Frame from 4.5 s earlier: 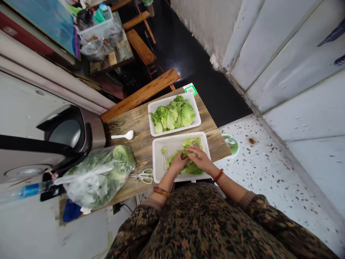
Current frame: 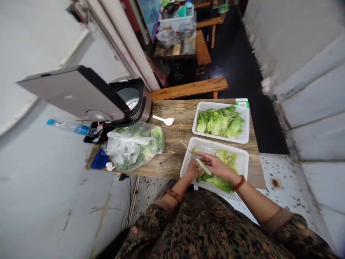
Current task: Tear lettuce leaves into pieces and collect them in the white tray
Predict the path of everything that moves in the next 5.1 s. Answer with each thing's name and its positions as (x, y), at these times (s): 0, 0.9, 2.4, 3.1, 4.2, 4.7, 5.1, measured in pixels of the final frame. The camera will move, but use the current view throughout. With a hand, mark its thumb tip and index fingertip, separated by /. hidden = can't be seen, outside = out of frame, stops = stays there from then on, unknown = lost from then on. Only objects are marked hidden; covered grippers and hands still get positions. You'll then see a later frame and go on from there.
white-handled scissors: (197, 160) (256, 191) (320, 230) (317, 224) (252, 168) (251, 174) (262, 174)
light green lettuce leaves: (198, 165) (240, 169) (299, 191) (305, 194) (216, 156) (213, 149) (219, 148)
left hand: (206, 163)/(205, 158) (250, 174)/(240, 169) (311, 199)/(306, 198) (309, 200)/(306, 199) (217, 155)/(211, 150) (212, 149)/(205, 145) (220, 156)/(215, 151)
right hand: (199, 167)/(194, 154) (245, 200)/(242, 183) (307, 220)/(294, 208) (310, 215)/(294, 204) (252, 171)/(252, 163) (255, 170)/(253, 167) (225, 160)/(222, 159)

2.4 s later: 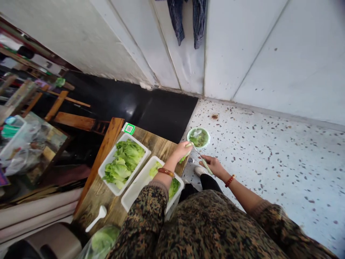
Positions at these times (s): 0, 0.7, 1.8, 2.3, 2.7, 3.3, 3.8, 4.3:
white-handled scissors: (203, 162) (207, 154) (173, 163) (174, 169) (164, 174) stops
light green lettuce leaves: (186, 152) (195, 143) (128, 216) (126, 210) (128, 204) (124, 217) (129, 221) (128, 225)
left hand: (192, 147)/(192, 149) (199, 143)/(198, 144) (123, 219)/(125, 214) (122, 216)/(123, 214) (128, 214)/(129, 209) (133, 216)/(133, 212) (134, 219)/(135, 217) (135, 219)/(138, 217)
right hand: (200, 163)/(198, 159) (202, 153)/(201, 151) (175, 165)/(172, 159) (171, 166)/(172, 163) (139, 205)/(143, 200) (137, 206)/(143, 205) (143, 204)/(151, 204) (148, 200)/(146, 201)

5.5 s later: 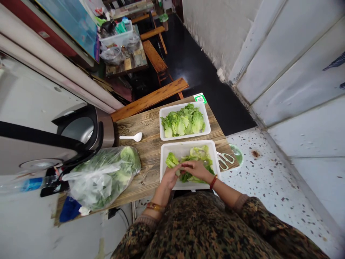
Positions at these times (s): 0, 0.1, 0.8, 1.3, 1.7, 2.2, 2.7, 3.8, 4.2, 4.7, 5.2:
light green lettuce leaves: (172, 162) (167, 161) (167, 162) (164, 162) (165, 162) (176, 161) (174, 163) (164, 163) (166, 163) (170, 162) (166, 162)
pale lettuce leaf: hidden hidden hidden hidden hidden hidden hidden (190, 156) (190, 154) (179, 164) hidden
left hand: (183, 164)/(179, 160) (178, 163)/(175, 160) (176, 163)/(174, 160) (174, 164)/(172, 162) (174, 163)/(172, 161) (186, 166)/(183, 160) (185, 168)/(182, 163) (174, 164)/(174, 165) (175, 164)/(175, 164) (178, 166)/(178, 162) (170, 164)/(170, 160)
right hand: (186, 165)/(183, 165) (196, 155)/(192, 153) (197, 152)/(198, 153) (190, 154)/(190, 155) (195, 154)/(195, 155) (186, 162)/(186, 164) (184, 170)/(178, 162) (194, 154)/(196, 156) (197, 151)/(198, 151) (185, 173)/(182, 171) (190, 162)/(187, 158)

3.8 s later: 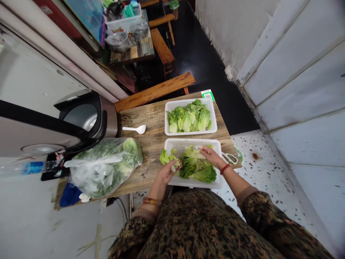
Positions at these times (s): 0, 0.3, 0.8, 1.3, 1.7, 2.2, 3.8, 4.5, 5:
light green lettuce leaves: (168, 158) (170, 158) (174, 157) (169, 157) (171, 159) (174, 157) (175, 156) (179, 153) (172, 157)
pale lettuce leaf: (195, 153) (195, 151) (183, 161) hidden hidden hidden hidden hidden hidden
dark green lettuce leaf: hidden hidden hidden (189, 163) (192, 159) (194, 158) (192, 153) (250, 152) hidden
left hand: (178, 160)/(178, 160) (179, 160)/(179, 160) (182, 162)/(182, 157) (174, 160)/(174, 155) (175, 161)/(174, 157) (183, 161)/(180, 156) (185, 159)/(183, 155) (191, 156)/(188, 155) (182, 159)/(180, 158)
right hand: (199, 151)/(201, 153) (203, 148)/(203, 149) (189, 170)/(185, 167) (194, 159)/(191, 155) (198, 155)/(198, 155) (204, 156)/(204, 155) (198, 157)/(197, 155) (259, 160)/(260, 158) (197, 160)/(196, 159)

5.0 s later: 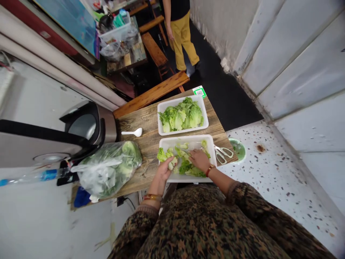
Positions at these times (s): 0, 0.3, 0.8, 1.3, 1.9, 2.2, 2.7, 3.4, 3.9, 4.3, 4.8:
light green lettuce leaves: (166, 156) (165, 159) (176, 155) (179, 125) (188, 115) (185, 118) stops
small bunch of lettuce pieces: hidden hidden hidden hidden hidden hidden hidden (187, 159) (177, 159) (171, 154) (174, 153)
left hand: (174, 157)/(172, 156) (172, 160)/(170, 159) (182, 161)/(182, 154) (186, 129)/(181, 123) (193, 120)/(188, 111) (184, 123)/(182, 115) (171, 150)/(172, 146) (181, 157)/(182, 156) (176, 152)/(179, 156) (171, 155)/(174, 153) unknown
right hand: (189, 157)/(189, 156) (189, 155)/(190, 157) (184, 157)/(186, 161) (191, 155)/(192, 158) (200, 142)/(198, 138) (190, 130)/(187, 122) (198, 128)/(196, 128) (194, 161)/(192, 161) (180, 158)/(179, 158) (190, 160)/(187, 158) (193, 152)/(195, 151)

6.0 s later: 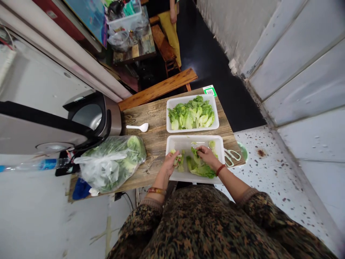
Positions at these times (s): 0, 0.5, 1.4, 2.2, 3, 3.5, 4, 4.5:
small bunch of lettuce pieces: (178, 158) (191, 147) hidden (200, 114) stops
small lettuce piece: hidden (212, 144) (212, 144) (212, 142) (215, 146) (220, 144) (210, 146) (205, 144)
pale lettuce leaf: hidden hidden hidden hidden (203, 157) (204, 156) (190, 148) (184, 149)
left hand: (181, 151)/(179, 154) (196, 152)/(194, 150) unknown
right hand: (196, 152)/(196, 151) (195, 149)/(196, 147) (204, 155)/(201, 154) (211, 146)/(209, 147) (220, 142)/(215, 142) (223, 139)/(216, 139) (207, 153)/(206, 154) (205, 144)/(203, 143)

